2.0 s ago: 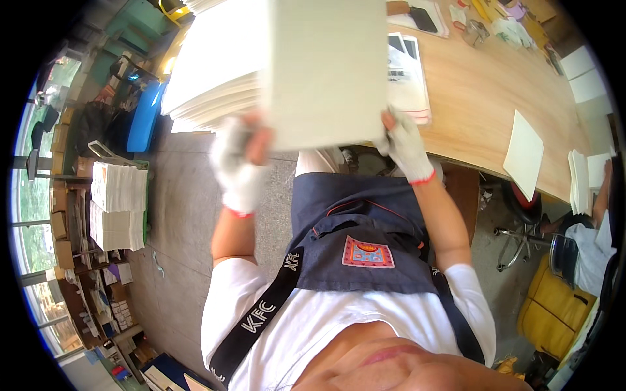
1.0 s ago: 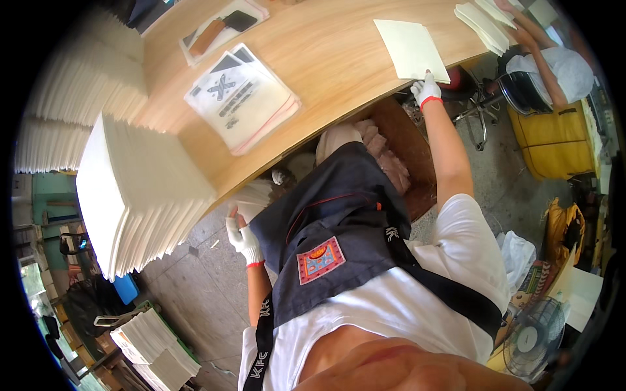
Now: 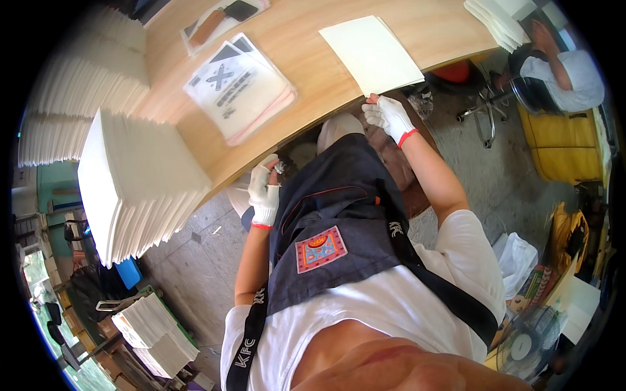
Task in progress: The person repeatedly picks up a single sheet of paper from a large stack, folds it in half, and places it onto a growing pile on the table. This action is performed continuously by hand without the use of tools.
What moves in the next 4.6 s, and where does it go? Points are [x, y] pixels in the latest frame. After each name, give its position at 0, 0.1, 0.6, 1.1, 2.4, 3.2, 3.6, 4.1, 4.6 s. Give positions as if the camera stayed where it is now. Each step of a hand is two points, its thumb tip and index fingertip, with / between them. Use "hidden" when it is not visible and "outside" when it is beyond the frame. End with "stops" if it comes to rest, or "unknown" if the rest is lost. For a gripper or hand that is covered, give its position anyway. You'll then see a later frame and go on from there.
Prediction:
cream folded paper: [372, 55] [371, 54] [373, 46] [319, 118] [291, 133] [247, 108] [252, 117] [249, 126] [195, 136]
printed clear plastic sleeve: [238, 91] [238, 91] [233, 91] [235, 89] [261, 107] [253, 108] [259, 119] [251, 125] [200, 132]
left hand: [273, 172]/[275, 162] [273, 172]/[274, 162] [244, 127]/[241, 118] [237, 127]/[236, 115] [294, 150]/[300, 137] [264, 165]/[271, 165] [257, 182]/[253, 176] [250, 168]/[247, 175] [194, 205]/[189, 202]
right hand: [372, 95]/[368, 102] [374, 95]/[370, 101] [409, 59]/[401, 65] [373, 98]/[359, 92] [335, 151]/[328, 145] [276, 164]/[278, 160] [399, 147]/[398, 137] [304, 123]/[308, 117] [267, 130]/[267, 136]

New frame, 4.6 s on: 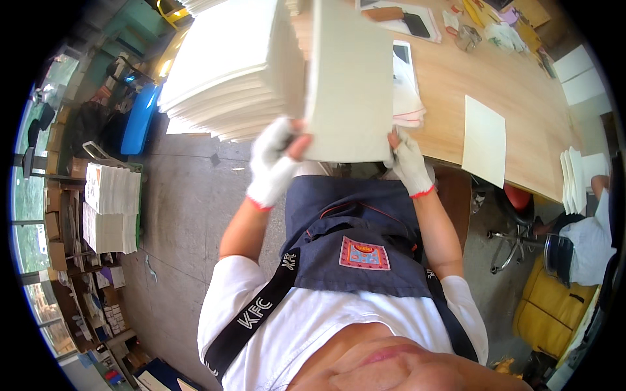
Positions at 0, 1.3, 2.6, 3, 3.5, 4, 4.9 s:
cream folded paper: [350, 86] [221, 43] stops
cream folded paper: [484, 140] [491, 135] [416, 137] [418, 138] [408, 156] [385, 108] [386, 116]
printed clear plastic sleeve: [350, 86] [221, 43] stops
printed clear plastic sleeve: hidden [375, 81] [373, 76] [375, 85] [378, 108] [384, 112] [385, 122]
left hand: [303, 134]/[299, 129] [367, 114]/[365, 105] [355, 104]/[359, 98] [359, 109]/[368, 98] [393, 142]/[400, 135] [376, 168]/[379, 165] [337, 162]/[336, 155]
right hand: [388, 132]/[382, 135] [497, 168]/[496, 165] [446, 172]/[443, 167] [440, 173]/[436, 168] [432, 192]/[427, 181] [401, 159]/[392, 151] [454, 226]/[458, 222]

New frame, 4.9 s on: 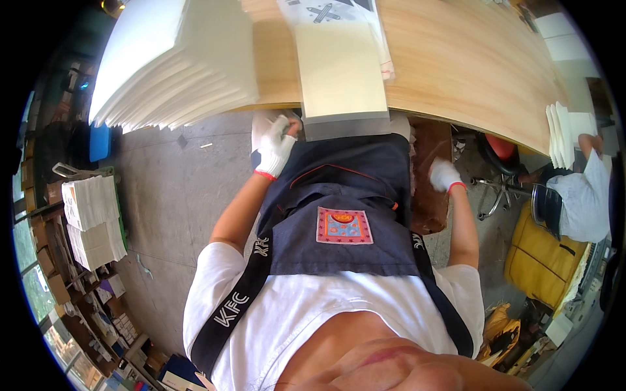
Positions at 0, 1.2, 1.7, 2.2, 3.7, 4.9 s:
cream folded paper: [341, 70] outside [137, 38] stops
fanned stack of folded papers: [560, 135] [560, 135] [560, 135] [560, 135] [555, 137] [549, 129]
printed clear plastic sleeve: [341, 76] outside [137, 38] stops
left hand: [296, 127]/[293, 120] [127, 99]/[122, 89] [86, 112]/[102, 81] [135, 173]/[104, 166] [488, 133]/[498, 126] [487, 133]/[498, 126]
right hand: [432, 173]/[436, 168] [295, 26]/[291, 41] outside [366, 35]/[349, 30] [542, 157]/[545, 166] [531, 146]/[533, 149]

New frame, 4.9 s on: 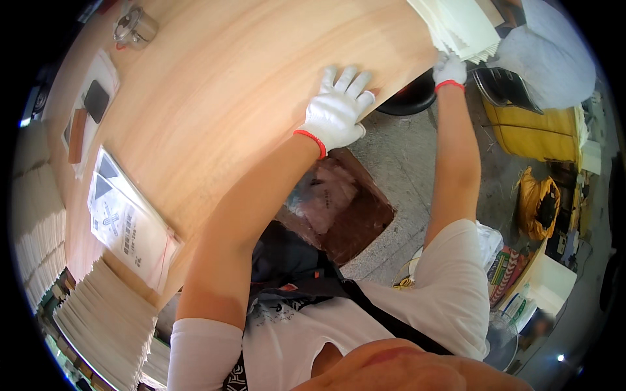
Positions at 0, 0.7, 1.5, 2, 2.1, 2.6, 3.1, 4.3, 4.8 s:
fanned stack of folded papers: [458, 24] [358, 55] [281, 130] [279, 115] stops
cream folded paper: hidden hidden hidden [316, 80] [313, 96] [237, 196] [205, 223] [164, 220] [153, 238]
printed clear plastic sleeve: [130, 225] [130, 225] [130, 225] [130, 225] [130, 225] [131, 228] [125, 232] [166, 226] [155, 244]
left hand: [359, 122]/[369, 98] [296, 219]/[300, 207] [220, 280]/[214, 270] [215, 290]/[211, 282] [202, 294]/[198, 288] [152, 248]/[147, 236] [142, 258]/[139, 248] [223, 253]/[224, 246] [192, 278]/[198, 272]
right hand: [448, 52]/[452, 53] [371, 103]/[376, 104] [374, 153]/[355, 155] [350, 149]/[343, 153] [346, 155]/[340, 158] [311, 234]/[300, 191] [248, 234]/[242, 216] [213, 244]/[206, 234] [201, 284]/[196, 279]

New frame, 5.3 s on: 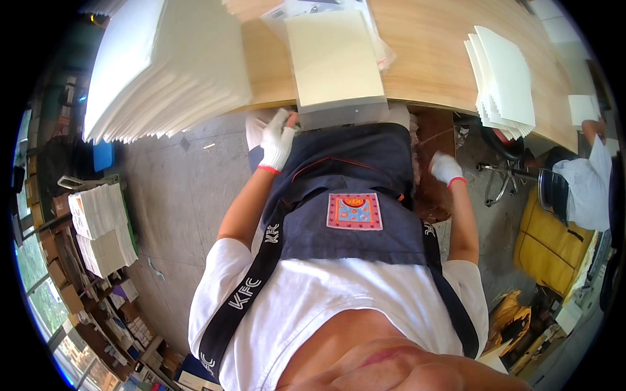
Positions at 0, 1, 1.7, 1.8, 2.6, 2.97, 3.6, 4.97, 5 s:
cream folded paper: [335, 59] [316, 55] [118, 53] stops
cream folded paper: [507, 76] [507, 76] [507, 76] [507, 76] [502, 82] [484, 88] [383, 104] [334, 55] [336, 56]
printed clear plastic sleeve: [336, 65] [316, 55] [118, 53] stops
printed clear plastic sleeve: hidden hidden [319, 26] [319, 26] [349, 29] [348, 32] [346, 38] [336, 61] [337, 61]
left hand: [297, 120]/[296, 119] [286, 94]/[278, 98] [108, 153]/[103, 140] [145, 159]/[144, 149] [330, 68]/[339, 53] [320, 74]/[327, 60] [302, 69]/[313, 57] [330, 120]/[335, 117] [326, 120]/[330, 119]
right hand: [435, 156]/[440, 153] [362, 102]/[359, 111] [229, 31]/[233, 57] [340, 38]/[328, 53] [502, 119]/[496, 120] [502, 138]/[499, 124] [417, 139]/[412, 131] [359, 113]/[348, 107] [357, 118]/[345, 112]

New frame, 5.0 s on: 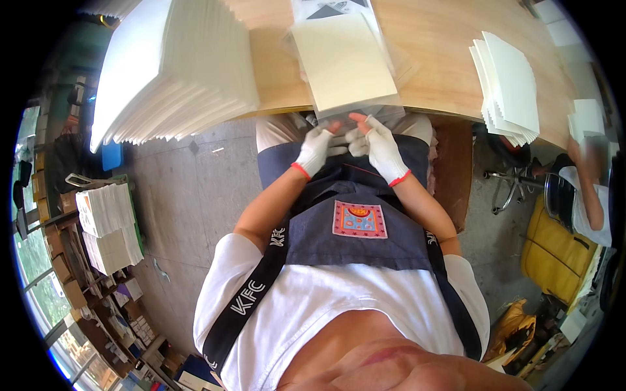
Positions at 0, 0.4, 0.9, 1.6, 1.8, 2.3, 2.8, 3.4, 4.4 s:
cream folded paper: [343, 63] [343, 64] [337, 68] [333, 73] [327, 62] [125, 42] [134, 50] stops
cream folded paper: [512, 82] [512, 82] [512, 82] [512, 82] [512, 82] [512, 82] [512, 82] [514, 84] [386, 100]
printed clear plastic sleeve: [344, 68] [343, 68] [339, 75] [334, 73] [327, 62] [124, 43] [134, 50] stops
left hand: [333, 127]/[337, 126] [317, 123]/[321, 125] [302, 127]/[304, 119] [298, 106]/[297, 113] [295, 82]/[291, 89] [77, 136]/[74, 117] [203, 150]/[193, 140] [344, 72]/[353, 58] [306, 64]/[315, 57]
right hand: [363, 125]/[352, 119] [329, 128]/[331, 122] [433, 147]/[436, 138] [397, 104]/[400, 111] [382, 106]/[377, 124] [175, 40]/[201, 56] [438, 74]/[427, 73] [512, 120]/[509, 123] [424, 134]/[420, 123]

